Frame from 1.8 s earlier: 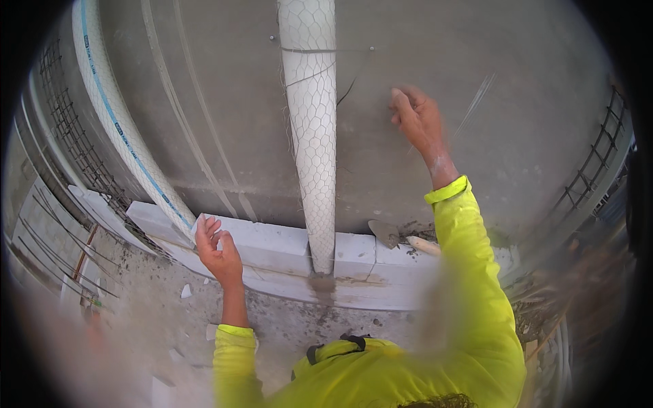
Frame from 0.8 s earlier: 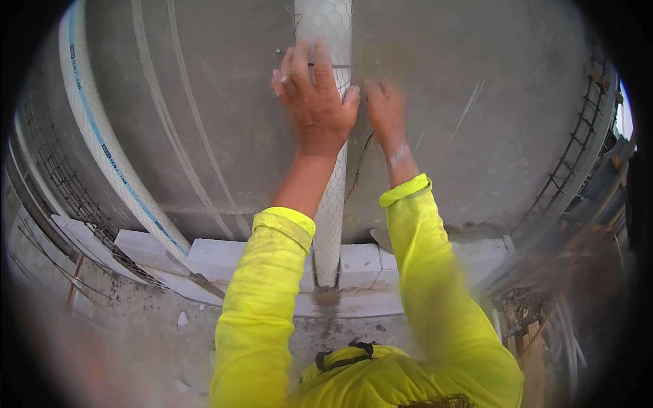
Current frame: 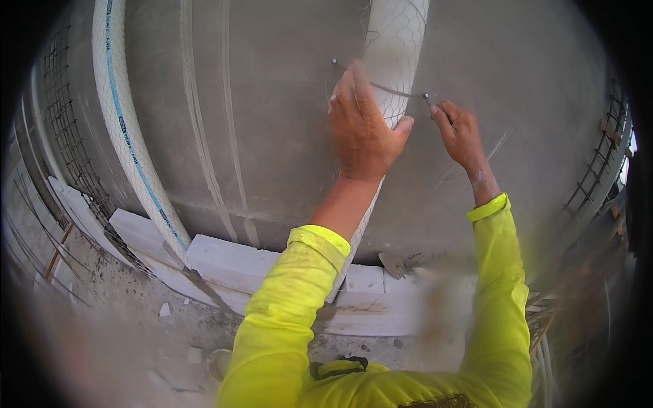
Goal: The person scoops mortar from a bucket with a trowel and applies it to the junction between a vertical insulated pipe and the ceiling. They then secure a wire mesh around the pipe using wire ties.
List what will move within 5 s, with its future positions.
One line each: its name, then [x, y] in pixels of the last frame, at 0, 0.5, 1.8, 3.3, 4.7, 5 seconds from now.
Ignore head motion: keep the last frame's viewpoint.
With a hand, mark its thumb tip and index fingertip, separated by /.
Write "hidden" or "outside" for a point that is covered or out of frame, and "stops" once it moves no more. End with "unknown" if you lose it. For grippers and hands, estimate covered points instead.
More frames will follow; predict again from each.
dark tie wire: [416, 96] [416, 95] [419, 98] [400, 91] [413, 93] [411, 92]
left hand: [402, 117]/[357, 64] [321, 76]/[327, 55] [351, 66]/[351, 64] [361, 62]/[365, 59] [359, 110]/[370, 90] [356, 82]/[367, 84]
right hand: [436, 108]/[438, 114] [424, 117]/[428, 125] [441, 134]/[443, 135] [371, 31]/[357, 25] [370, 54]/[373, 54] [366, 45]/[374, 43]

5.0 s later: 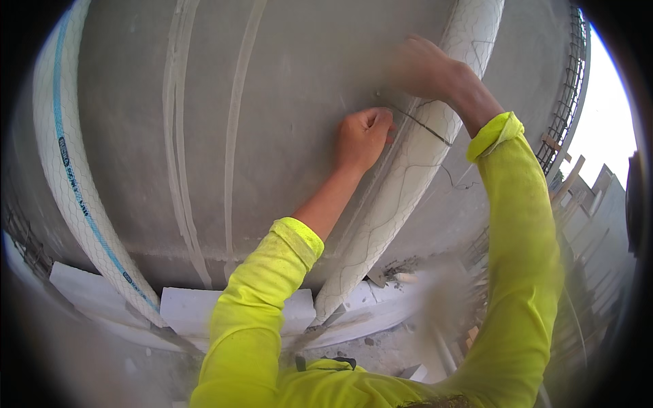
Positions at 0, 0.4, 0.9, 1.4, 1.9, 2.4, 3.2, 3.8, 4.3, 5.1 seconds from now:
dark tie wire: [439, 136] [436, 135] [438, 139] [437, 137] [439, 139] [443, 141] [445, 143] [440, 141] [449, 143] [410, 129]
left hand: [389, 118]/[391, 119] [400, 105]/[401, 111] [395, 108]/[400, 119] [378, 100]/[391, 98] [386, 103]/[391, 103] [371, 103]/[373, 98] [369, 80]/[367, 94] [389, 69]/[383, 64] [361, 69]/[378, 56] [453, 194]/[466, 185]
right hand: [400, 80]/[406, 79] [401, 89]/[406, 87] [400, 93]/[408, 92] [395, 79]/[406, 79] [406, 89]/[412, 91] [403, 78]/[403, 76] [392, 129]/[394, 127] [387, 123]/[388, 122] [389, 144]/[389, 131] [438, 109]/[433, 106]

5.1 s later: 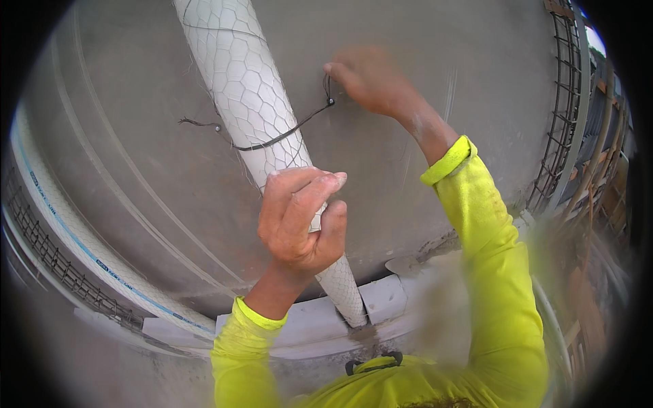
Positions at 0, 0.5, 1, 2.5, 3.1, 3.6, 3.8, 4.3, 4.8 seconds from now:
dark tie wire: [321, 110] [322, 111] [318, 113] [334, 101] [342, 100] [373, 97] [371, 106] [351, 103] [282, 132]
left hand: [334, 198]/[336, 180] [379, 118]/[376, 85] [332, 108]/[340, 96] [409, 84]/[408, 69] [418, 101]/[410, 91] [403, 95]/[400, 111] [405, 92]/[406, 113] [392, 146]/[378, 172] [304, 1]/[302, 37]
right hand: [330, 67]/[332, 65] [383, 113]/[385, 122] [349, 131]/[354, 126] [399, 86]/[403, 90] [450, 91]/[449, 106] [453, 88]/[458, 103] [437, 108]/[446, 119] [430, 150]/[429, 153] [314, 97]/[306, 94]

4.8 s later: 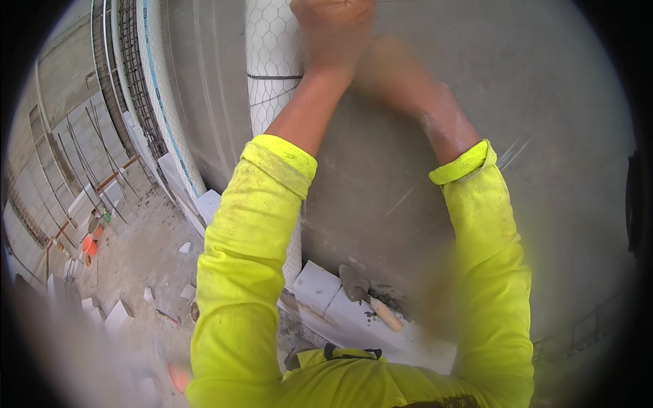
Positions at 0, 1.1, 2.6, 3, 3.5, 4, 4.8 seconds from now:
dark tie wire: [291, 76] [357, 85] [344, 78] [358, 77] [392, 122] [421, 168] [398, 232]
left hand: outside/[344, 5] [390, 195]/[364, 191] [324, 87]/[335, 80] [312, 80]/[321, 83] unknown
right hand: [351, 67]/[352, 62] [405, 112]/[408, 108] [365, 58]/[363, 71] [401, 64]/[406, 57] unknown

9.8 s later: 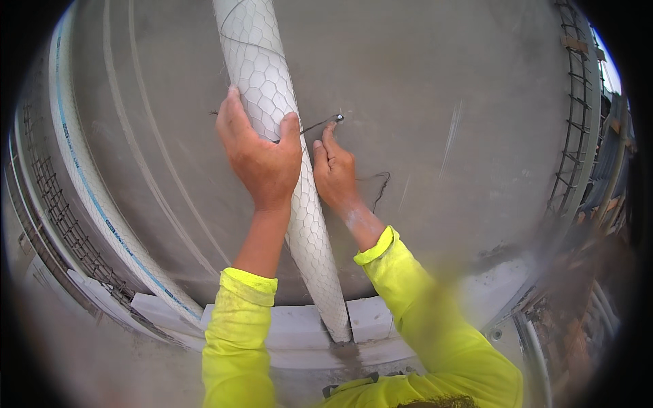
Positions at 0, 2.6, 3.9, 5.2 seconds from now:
trowel with wooden handle: [409, 286] [409, 286] [409, 286] [368, 405]
left hand: [287, 118]/[234, 90] [379, 150]/[368, 140] [367, 236]/[360, 221] outside
right hand: [318, 145]/[328, 119] [370, 160]/[359, 138] [397, 199]/[387, 176] outside/[394, 403]

